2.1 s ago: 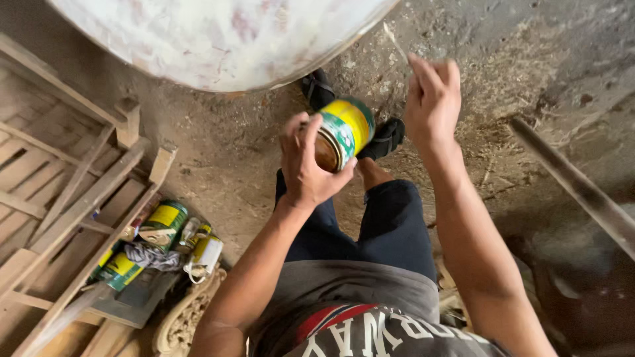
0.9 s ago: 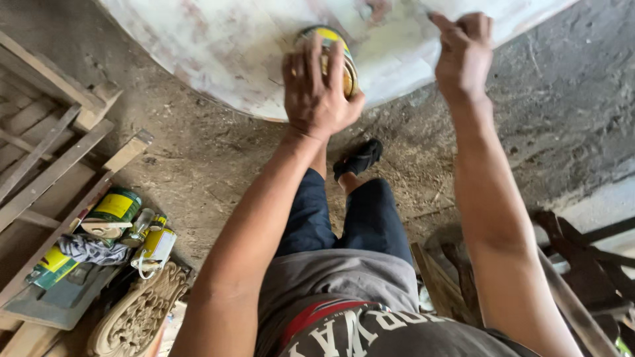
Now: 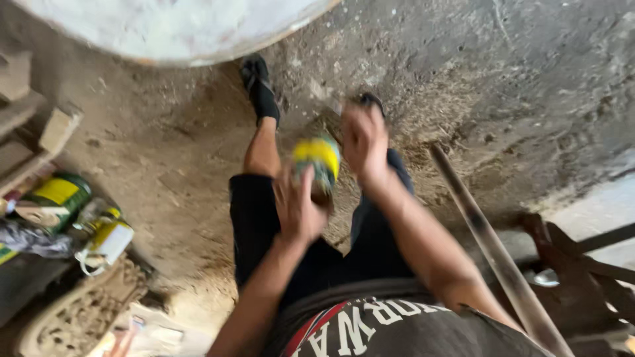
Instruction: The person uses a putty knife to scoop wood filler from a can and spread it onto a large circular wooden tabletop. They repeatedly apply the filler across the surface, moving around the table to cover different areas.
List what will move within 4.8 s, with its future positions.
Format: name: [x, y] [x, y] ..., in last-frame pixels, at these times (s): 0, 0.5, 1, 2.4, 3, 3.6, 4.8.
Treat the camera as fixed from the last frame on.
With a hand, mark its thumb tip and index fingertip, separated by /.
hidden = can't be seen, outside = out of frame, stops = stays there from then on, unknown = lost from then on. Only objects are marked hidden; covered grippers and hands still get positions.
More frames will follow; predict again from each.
green and yellow wood filler can: [316, 167] [282, 183] [263, 116] [282, 71] [308, 80] [347, 66] [368, 67]
round metal can lid: [316, 196] [277, 194] [253, 131] [259, 130] [298, 124] [327, 93] [345, 91]
putty knife with pointed blade: [278, 54] [269, 69] [261, 80] [305, 43] [341, 32] [389, 33] [407, 61]
left hand: [326, 195]/[309, 165] [307, 197]/[253, 179] [276, 136]/[234, 128] [275, 133]/[237, 115] [297, 119]/[282, 93] [335, 90]/[314, 59] [356, 93]/[338, 63]
right hand: [346, 118]/[344, 109] [301, 148]/[298, 148] [274, 88]/[275, 86] [308, 54]/[300, 52] [338, 43]/[330, 45] [391, 47]/[392, 38] [404, 73]/[412, 59]

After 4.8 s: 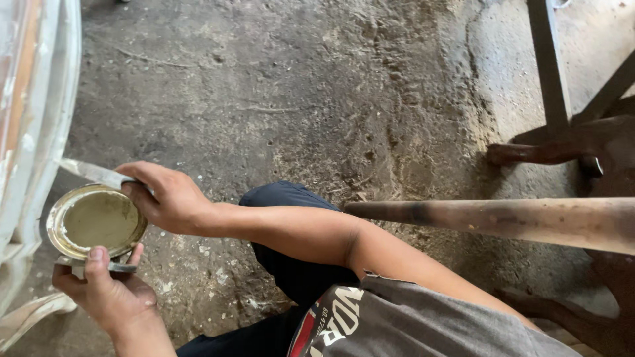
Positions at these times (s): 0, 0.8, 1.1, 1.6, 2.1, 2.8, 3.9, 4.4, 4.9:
green and yellow wood filler can: [96, 223] [87, 242] [84, 247] [90, 242] [86, 250] [82, 267] outside outside outside
round metal can lid: [99, 266] [97, 288] [96, 292] [92, 285] [85, 295] [78, 316] outside outside outside
putty knife with pointed blade: [109, 178] [105, 183] [105, 189] [102, 194] [94, 202] [95, 197] [135, 170] [101, 186] [75, 188]
left hand: [99, 255]/[62, 252] [82, 276]/[43, 279] [79, 279]/[40, 280] [89, 272]/[51, 275] [85, 280]/[42, 283] [76, 304]/[33, 307] outside outside outside
right hand: [126, 189]/[117, 173] [123, 193]/[118, 181] [123, 197]/[117, 187] [118, 202]/[113, 190] [115, 211]/[108, 198] [121, 209]/[111, 199] [150, 180]/[140, 174] [115, 196]/[103, 186] [65, 195]/[60, 171]

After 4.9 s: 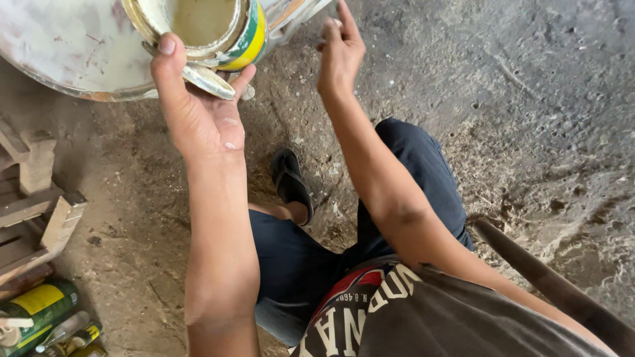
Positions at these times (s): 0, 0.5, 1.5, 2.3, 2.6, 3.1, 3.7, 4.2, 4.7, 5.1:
green and yellow wood filler can: [203, 22] [223, 21] [231, 21] [215, 52] [215, 49] [217, 32] [232, 19] [249, 24] [292, 41] outside
round metal can lid: [201, 77] [218, 74] [224, 68] [204, 84] [203, 82] [210, 79] [226, 85] [241, 88] [267, 100] [218, 18]
putty knife with pointed blade: [336, 20] [333, 35] [342, 22] [309, 50] [324, 44] [316, 54] [368, 51] [380, 48] [380, 48] [365, 73]
left hand: [163, 50]/[174, 27] [182, 44]/[193, 21] [190, 41]/[197, 16] [168, 64]/[175, 38] [165, 62]/[174, 34] [176, 48]/[187, 29] [205, 50]/[199, 34] [232, 56]/[207, 44] [263, 73]/[240, 57] [237, 17]/outside
right hand: [328, 20]/outside [337, 34]/[335, 28] [341, 29]/[343, 10] [309, 65]/[309, 44] [321, 52]/[324, 31] [326, 68]/[323, 57] [373, 63]/[374, 50] [387, 61]/[385, 49] [387, 60]/[385, 50] [359, 68]/[355, 58]

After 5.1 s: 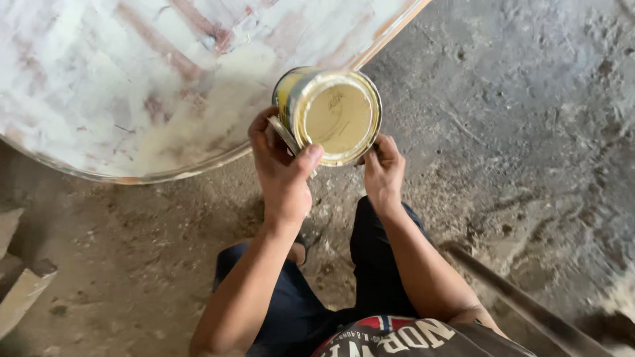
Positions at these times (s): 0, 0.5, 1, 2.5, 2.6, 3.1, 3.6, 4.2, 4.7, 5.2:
green and yellow wood filler can: [327, 114] [211, 113] outside outside outside outside outside outside stops
round metal can lid: [288, 141] [180, 149] outside outside outside outside outside outside stops
putty knife with pointed blade: [371, 149] [348, 132] outside outside outside outside outside outside outside outside
left hand: [313, 148]/[277, 105] [199, 140]/[166, 120] outside outside outside outside outside outside outside outside
right hand: [366, 145]/[362, 137] [355, 150]/[355, 133] outside outside outside outside outside outside outside outside

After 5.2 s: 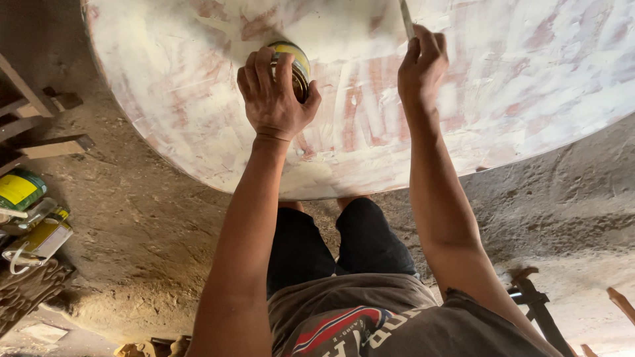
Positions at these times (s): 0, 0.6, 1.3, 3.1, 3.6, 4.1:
green and yellow wood filler can: [289, 67] [287, 67] [288, 67] [288, 69] [278, 119] [148, 320]
round metal can lid: [286, 81] [285, 81] [286, 80] [286, 82] [270, 131] [124, 326]
putty knife with pointed blade: [408, 22] [410, 20] [387, 11] hidden [361, 194] outside
left hand: [309, 82]/[287, 56] [309, 81]/[285, 53] [310, 81]/[286, 53] [310, 82]/[287, 57] [282, 143]/[269, 110] [157, 325]/[105, 315]
right hand: [417, 36]/[413, 25] [416, 34]/[411, 17] [398, 26]/[388, 8] unknown

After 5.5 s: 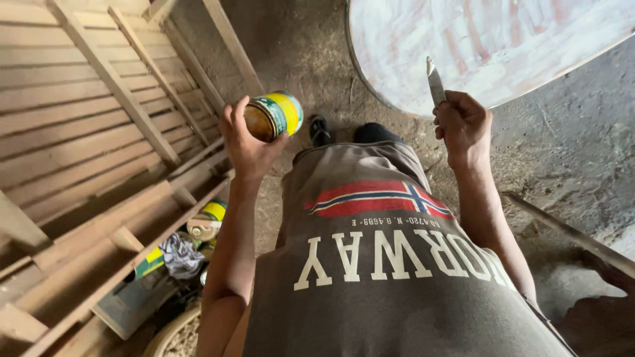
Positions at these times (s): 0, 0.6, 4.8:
green and yellow wood filler can: [273, 117] outside hidden
round metal can lid: [256, 123] outside hidden
putty knife with pointed blade: [437, 87] outside outside
left hand: [284, 130]/[246, 96] outside unknown
right hand: [445, 107]/[437, 99] outside outside

